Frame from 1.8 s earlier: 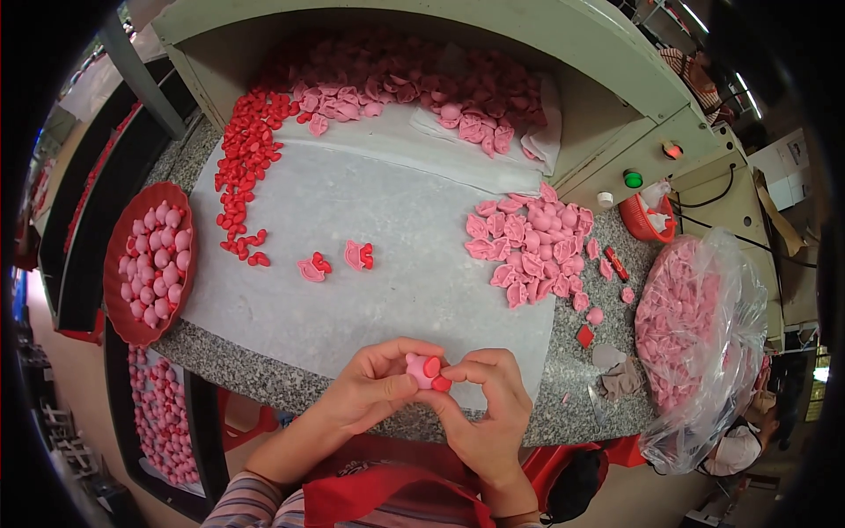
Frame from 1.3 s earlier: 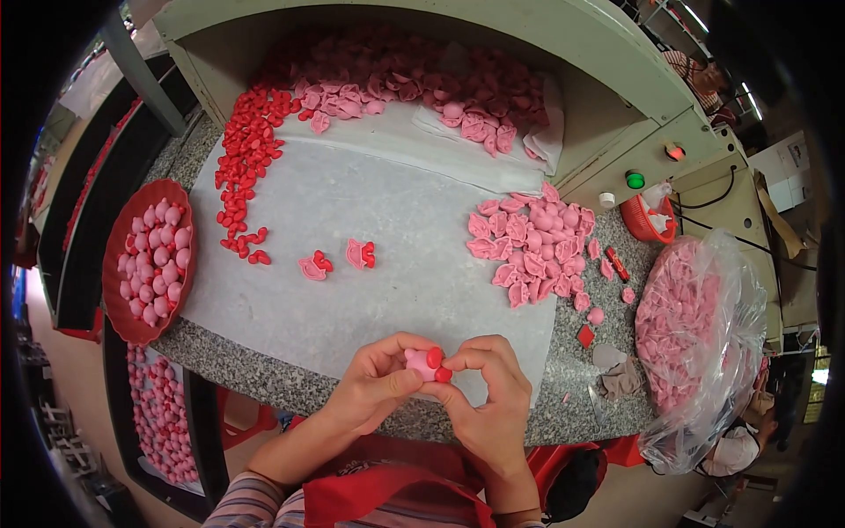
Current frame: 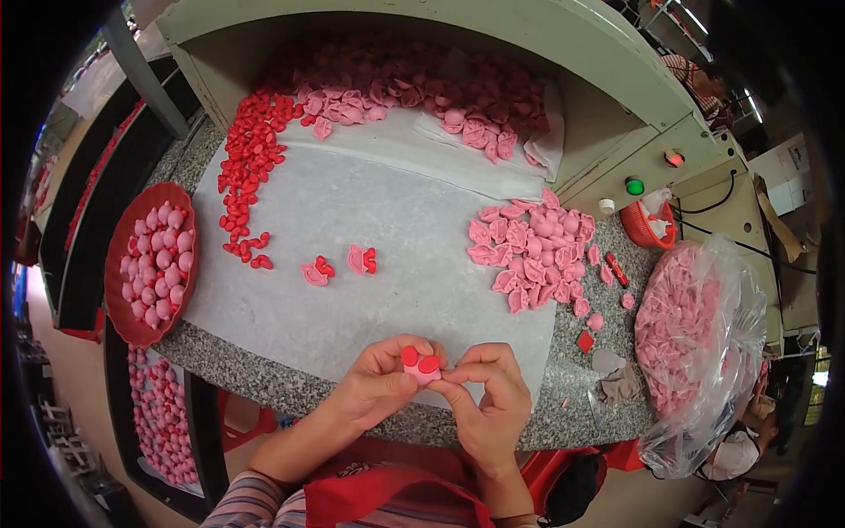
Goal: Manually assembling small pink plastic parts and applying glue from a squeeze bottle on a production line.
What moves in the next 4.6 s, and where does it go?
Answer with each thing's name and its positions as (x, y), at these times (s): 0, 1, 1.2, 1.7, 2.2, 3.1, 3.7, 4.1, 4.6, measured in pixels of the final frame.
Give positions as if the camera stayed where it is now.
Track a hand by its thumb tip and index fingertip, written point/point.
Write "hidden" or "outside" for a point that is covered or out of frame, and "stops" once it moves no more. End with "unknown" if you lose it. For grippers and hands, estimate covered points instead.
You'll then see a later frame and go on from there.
round pink toy body with red feet: (421, 366) (426, 370) (424, 374) (440, 366) (443, 373) (139, 252) hidden hidden hidden
pink half shell with red feet: (362, 260) (362, 260) (362, 260) (362, 260) (362, 260) (362, 260) (384, 291) (452, 354) (448, 350)
left hand: (412, 381)/(426, 354) (423, 395)/(432, 349) (420, 396)/(430, 355) (438, 389)/(442, 348) (429, 382)/(442, 359) (157, 235)/(149, 225) (360, 303)/(364, 273) (432, 342)/(445, 319) (427, 324)/(455, 319)
right hand: (434, 383)/(451, 375) (419, 403)/(447, 368) (418, 401)/(445, 371) (425, 399)/(455, 360) (432, 389)/(450, 356) (401, 344)/(420, 295) (380, 308)/(390, 264) (454, 376)/(485, 345) (589, 355)/(620, 346)

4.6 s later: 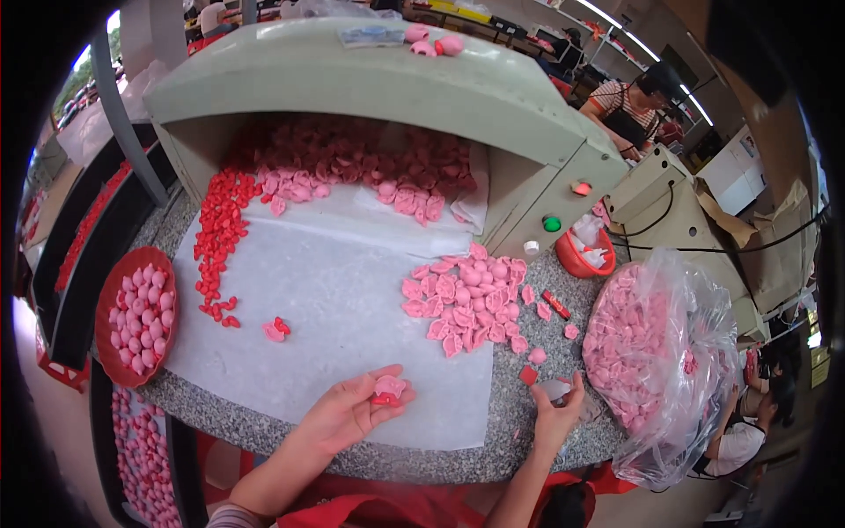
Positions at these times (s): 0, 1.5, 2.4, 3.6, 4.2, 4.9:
pink half shell with red feet: (388, 391) (361, 393) (364, 396) (366, 401) (363, 396) (362, 393)
translucent glue squeeze bottle: (556, 389) (415, 463) (413, 463) (428, 460) (434, 457) (437, 458)
left hand: (367, 369)/(396, 366) (344, 389)/(378, 376) (347, 390)/(382, 379) (344, 396)/(373, 379) (338, 393)/(367, 374) (338, 391)/(365, 372)
right hand: (540, 387)/(572, 374) (400, 463)/(404, 439) (399, 460)/(402, 439) (411, 453)/(422, 431) (417, 447)/(428, 427) (419, 448)/(431, 428)

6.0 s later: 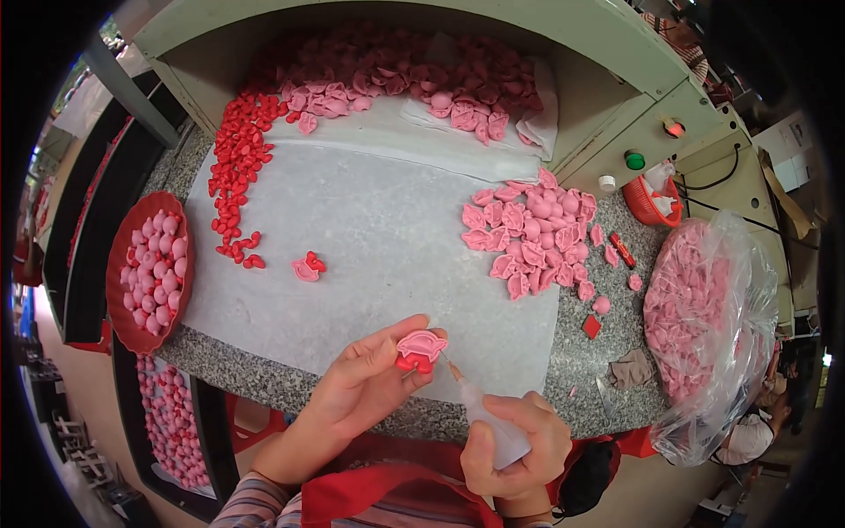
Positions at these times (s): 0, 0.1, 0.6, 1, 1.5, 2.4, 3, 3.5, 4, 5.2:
translucent glue squeeze bottle: (495, 430) (489, 433) (486, 434) (473, 440) (473, 440) (471, 442) (472, 443) (471, 442) (482, 448) (508, 430)
right hand: (475, 419)/(496, 400) (471, 423)/(490, 402) (468, 427)/(487, 405) (457, 432)/(474, 411) (460, 434)/(475, 411) (454, 434)/(472, 410) (456, 434)/(475, 412) (455, 433)/(472, 410) (464, 441)/(481, 419) (494, 422)/(525, 387)

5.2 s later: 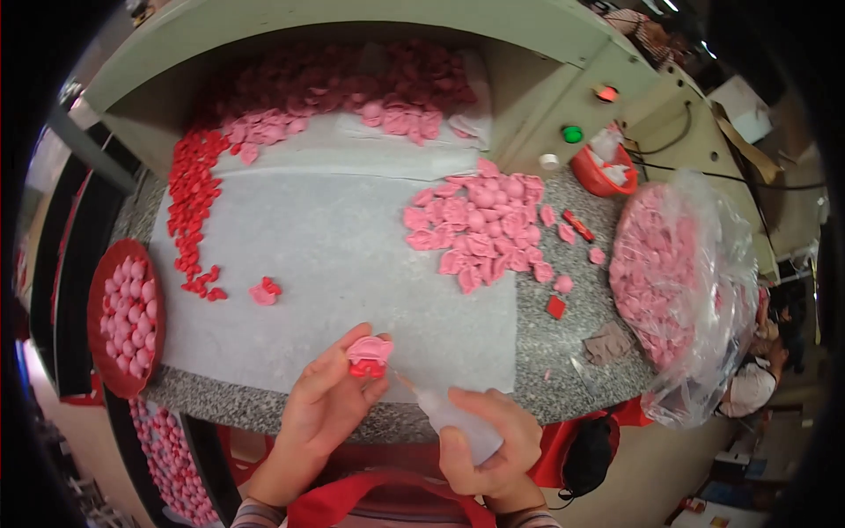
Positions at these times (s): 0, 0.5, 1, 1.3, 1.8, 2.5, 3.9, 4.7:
pink half shell with red feet: (368, 355) (370, 343) (367, 343) (351, 346) (353, 342) (357, 349) (386, 368) (389, 385)
translucent glue squeeze bottle: (459, 425) (590, 311) (584, 306) stops
pink domed half shell: hidden hidden hidden hidden hidden (452, 333) (428, 362) (402, 389)
left hand: (329, 354)/(356, 326) (338, 344)/(361, 325) (340, 344)/(364, 325) (326, 344)/(348, 326) (322, 337)/(349, 321) (326, 343)/(355, 327) (355, 362)/(383, 343) (372, 384)/(391, 361)
right hand: (444, 419)/(464, 380) (582, 319)/(598, 311) (657, 527)/outside (684, 520)/outside (497, 299)/(503, 286) (470, 344)/(472, 331) (431, 376)/(437, 345) (402, 402)/(410, 374)

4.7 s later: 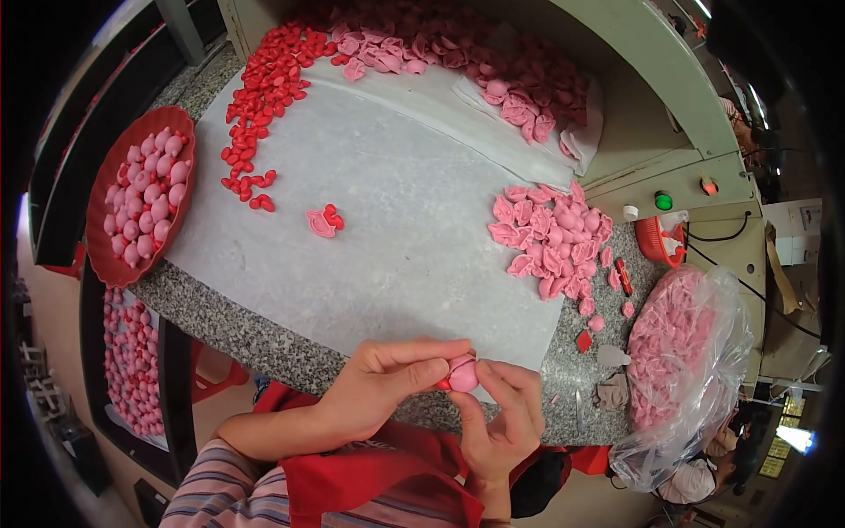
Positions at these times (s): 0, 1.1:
left hand: (437, 363)/(460, 346) (452, 407)/(465, 364)
right hand: (454, 389)/(481, 366) (460, 395)/(478, 388)

